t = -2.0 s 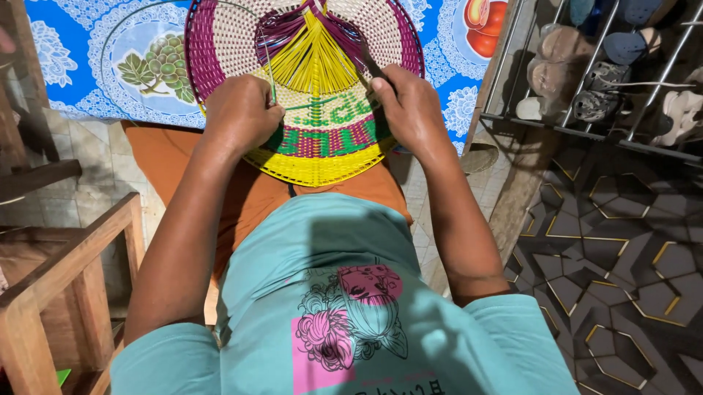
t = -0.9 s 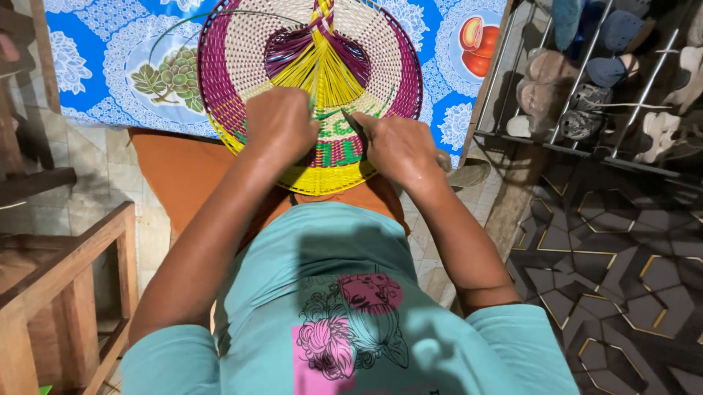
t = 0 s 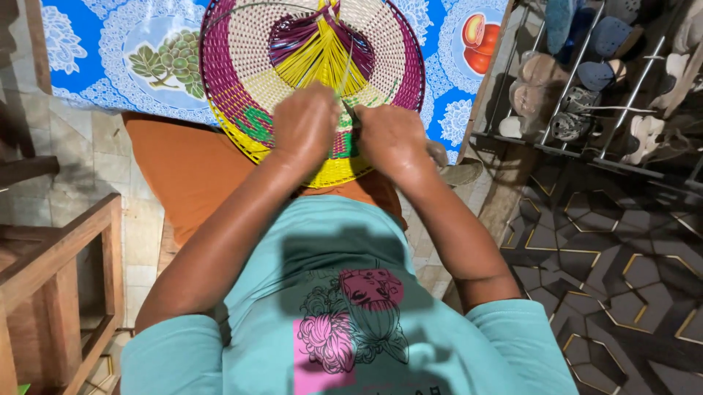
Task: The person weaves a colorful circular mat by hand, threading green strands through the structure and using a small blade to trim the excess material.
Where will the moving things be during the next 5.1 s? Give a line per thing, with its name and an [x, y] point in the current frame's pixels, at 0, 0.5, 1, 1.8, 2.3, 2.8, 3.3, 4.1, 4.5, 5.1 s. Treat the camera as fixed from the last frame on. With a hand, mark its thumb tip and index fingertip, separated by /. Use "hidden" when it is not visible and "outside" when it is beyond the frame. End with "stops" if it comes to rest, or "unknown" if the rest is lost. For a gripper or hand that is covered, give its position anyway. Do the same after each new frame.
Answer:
small knife: [356, 118] [380, 111] [402, 80] [397, 83] [395, 85] [406, 73] [402, 77] [372, 80] stops
green strand: [339, 92] [350, 138] [356, 98] [359, 100] [357, 101] [362, 99] [360, 102] [333, 106] [297, 122] [210, 136]
left hand: [333, 109]/[326, 111] [362, 149]/[355, 167] [319, 118]/[344, 102] [316, 116]/[346, 101] [316, 117]/[344, 103] [314, 117]/[345, 101] [325, 117]/[339, 108] [329, 113]/[318, 110] [291, 133]/[286, 133] [84, 181]/[85, 169]
right hand: [371, 128]/[357, 121] [363, 137]/[376, 133] [391, 94]/[405, 105] [386, 98]/[405, 111] [386, 102]/[403, 109] [390, 96]/[407, 95] [387, 99]/[402, 105] [369, 102]/[380, 92] [351, 100]/[380, 99] [368, 94]/[386, 102]

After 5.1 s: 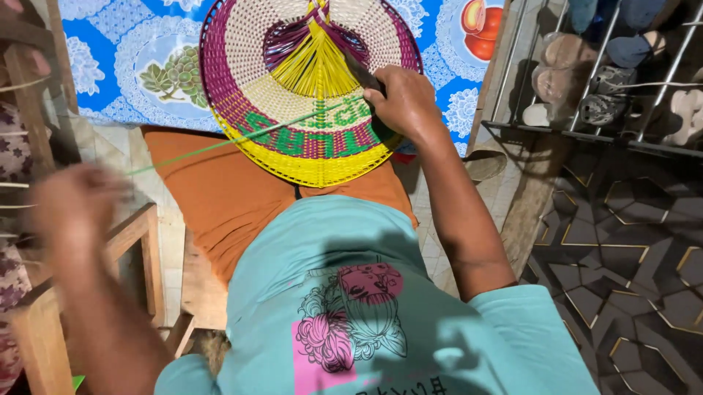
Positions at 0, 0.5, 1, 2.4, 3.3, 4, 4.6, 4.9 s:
small knife: [366, 77] [366, 76] [368, 76] [368, 78] [367, 78] [354, 120] stops
green strand: [220, 145] [296, 115] [292, 116] [242, 126] [241, 126] [323, 112] [328, 109] [261, 115]
left hand: [108, 192]/[110, 181] [277, 102]/[262, 117] [287, 120]/[273, 118] [199, 131]/[210, 137] [208, 133]/[209, 139] [307, 115]/[302, 114] [317, 107]/[313, 111] [331, 121]/[328, 123]
right hand: [364, 92]/[382, 98] [358, 95]/[376, 96] [365, 98]/[374, 92] [361, 93]/[376, 94] [359, 92]/[376, 96] [373, 125]/[350, 115] [377, 129]/[354, 113] [365, 124]/[361, 127]

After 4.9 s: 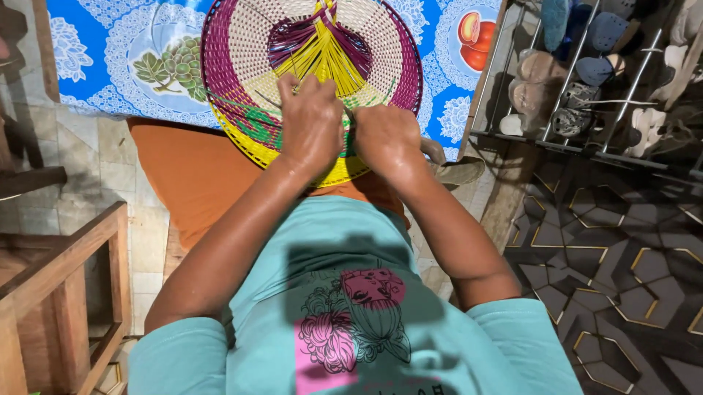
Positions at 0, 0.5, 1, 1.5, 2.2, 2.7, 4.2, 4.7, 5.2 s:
small knife: [354, 121] [378, 94] [365, 89] [387, 87] [413, 84] [400, 81] [405, 76] [372, 82] [375, 82]
green strand: [264, 110] [180, 130] [290, 80] [361, 99] [359, 104] [369, 100] [372, 102] [345, 101] [319, 113]
left hand: [335, 119]/[333, 121] [264, 102]/[266, 103] [261, 99]/[267, 101] [279, 112]/[306, 93] [326, 111]/[332, 100] [320, 115]/[345, 101] [313, 119]/[335, 108] [317, 107]/[320, 104] [300, 119]/[289, 125]
right hand: [366, 124]/[361, 127] [365, 109]/[377, 95] [343, 101]/[347, 98] [436, 87]/[431, 89] [378, 100]/[394, 105] [382, 95]/[400, 104] [383, 96]/[403, 101] [361, 100]/[375, 96] [373, 97]/[386, 100]

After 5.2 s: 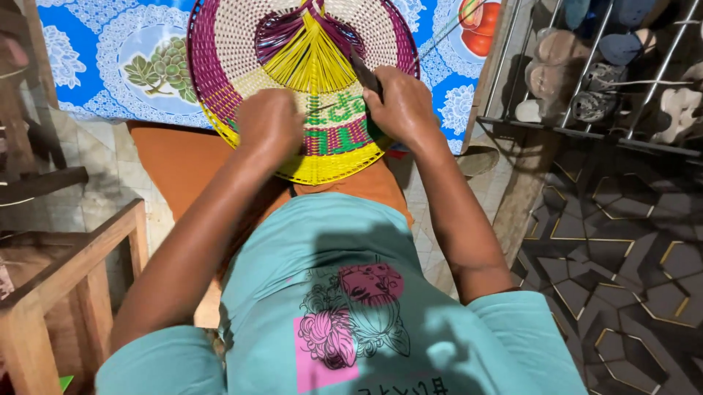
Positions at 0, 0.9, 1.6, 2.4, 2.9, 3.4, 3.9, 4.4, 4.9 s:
small knife: [368, 77] [367, 78] [370, 76] [369, 77] [368, 78] [371, 80] [397, 83] [379, 95] [351, 120]
green strand: [313, 111] [246, 138] [319, 109] [302, 120] [301, 108] [271, 101] [271, 103] [271, 102] [321, 94]
left hand: [293, 118]/[282, 124] [195, 162]/[185, 173] [312, 105]/[284, 115] [289, 121]/[266, 134] [305, 114]/[285, 119] [279, 117]/[258, 126] [271, 116]/[268, 124] [270, 116]/[267, 123] [319, 111]/[313, 111]
right hand: [367, 92]/[380, 95] [362, 94]/[378, 100] [362, 92]/[378, 100] [362, 92]/[378, 97] [359, 93]/[374, 99] [364, 93]/[378, 100] [397, 94]/[386, 99] [388, 105]/[379, 95] [371, 126]/[351, 122]

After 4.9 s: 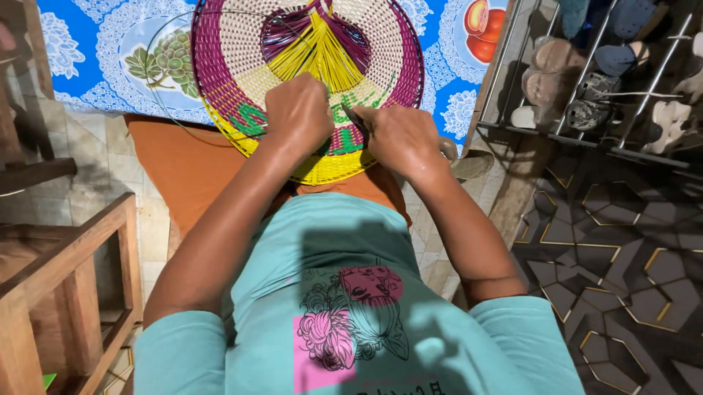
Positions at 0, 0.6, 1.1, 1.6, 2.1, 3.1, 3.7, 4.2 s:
small knife: [356, 120] [355, 119] [382, 100] [411, 86] [388, 90] [396, 82] [403, 79] [396, 80]
green strand: [325, 92] [330, 93] [339, 127] [352, 118] [352, 112] stops
left hand: [322, 110]/[317, 110] [327, 105]/[323, 107] [323, 130]/[327, 132] [321, 125]/[327, 117] [317, 124]/[340, 111] [320, 125]/[336, 114] stops
right hand: [376, 126]/[356, 122] [374, 132]/[360, 123] [349, 130]/[359, 111] [390, 102]/[411, 107] [382, 105]/[399, 110] [383, 101]/[396, 111] [384, 99]/[413, 108] [378, 98]/[403, 104]

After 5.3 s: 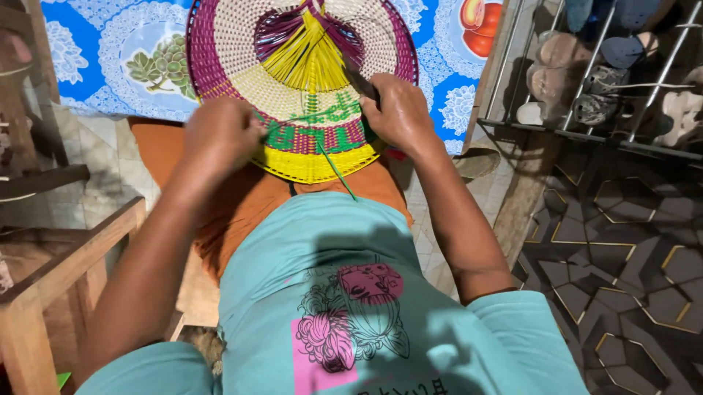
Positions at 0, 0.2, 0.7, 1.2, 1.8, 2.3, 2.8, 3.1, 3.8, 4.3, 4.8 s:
small knife: [362, 83] [361, 81] [362, 85] [361, 80] [364, 86] [362, 85] [362, 85] [361, 85] [361, 84] [353, 126] [351, 124]
green strand: [288, 121] [307, 119] [236, 138] [294, 120] [320, 113] [238, 117] [219, 114] [217, 114] [217, 114] [307, 119] [323, 81]
left hand: [260, 132]/[252, 140] [296, 130]/[292, 133] [154, 158]/[146, 162] [234, 98]/[224, 102] [317, 117]/[302, 116] [238, 121]/[217, 135] [214, 118]/[188, 126] [217, 118]/[187, 125] [214, 120]/[185, 124] [298, 126]/[281, 119] [321, 113]/[318, 112]
right hand: [364, 99]/[379, 102] [351, 103]/[377, 102] [362, 99]/[377, 102] [347, 105]/[377, 101] [359, 100]/[371, 100] [359, 100]/[372, 101] [359, 100]/[372, 101] [359, 101]/[371, 101] [357, 100]/[370, 100] [370, 130]/[351, 123] [369, 129]/[362, 136]

